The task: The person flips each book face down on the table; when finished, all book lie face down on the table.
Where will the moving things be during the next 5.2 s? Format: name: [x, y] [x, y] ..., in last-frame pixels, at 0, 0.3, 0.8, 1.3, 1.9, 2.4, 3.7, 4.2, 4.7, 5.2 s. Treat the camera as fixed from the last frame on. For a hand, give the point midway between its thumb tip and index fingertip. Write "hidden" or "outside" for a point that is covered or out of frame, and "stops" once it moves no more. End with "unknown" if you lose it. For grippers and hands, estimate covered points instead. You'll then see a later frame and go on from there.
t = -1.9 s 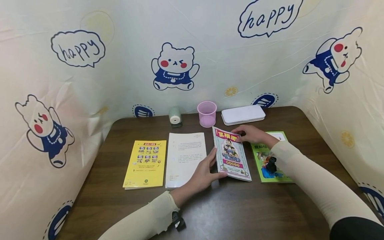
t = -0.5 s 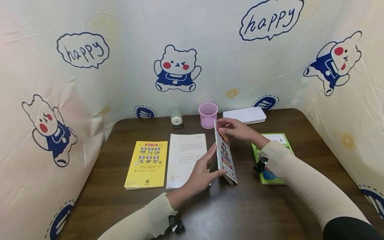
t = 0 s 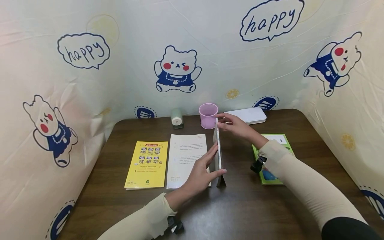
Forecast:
light blue book with red title: [218, 152] [215, 152] [218, 152] [222, 152] [225, 155] [229, 158] stops
left hand: [217, 157] [219, 157] [224, 159] [228, 158] [231, 169] [229, 176] unknown
right hand: [210, 121] [210, 121] [215, 124] [221, 125] [226, 131] [227, 134] [234, 140] [234, 141] [236, 140] [241, 139]

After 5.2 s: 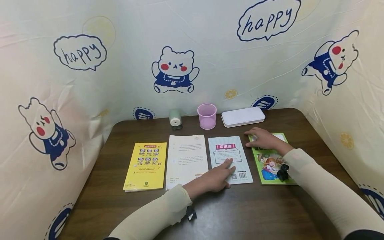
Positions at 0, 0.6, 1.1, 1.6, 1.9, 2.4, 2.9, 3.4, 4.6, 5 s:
right hand: [240, 139] [251, 138] [261, 137] [268, 136] [270, 137] [270, 137] [270, 136] [269, 136] [268, 137] [265, 134]

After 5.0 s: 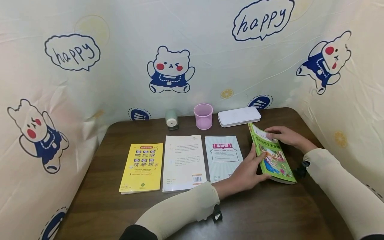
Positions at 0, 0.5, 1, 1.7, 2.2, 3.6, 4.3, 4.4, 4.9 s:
green illustrated book: [271, 153] [269, 151] [265, 150] [259, 148] [261, 148] [270, 155] [274, 157] stops
left hand: [264, 163] [266, 161] [268, 159] [269, 158] [268, 154] [279, 171] [267, 181] stops
right hand: [261, 133] [256, 129] [253, 119] [250, 116] [254, 116] [265, 126] [272, 130] stops

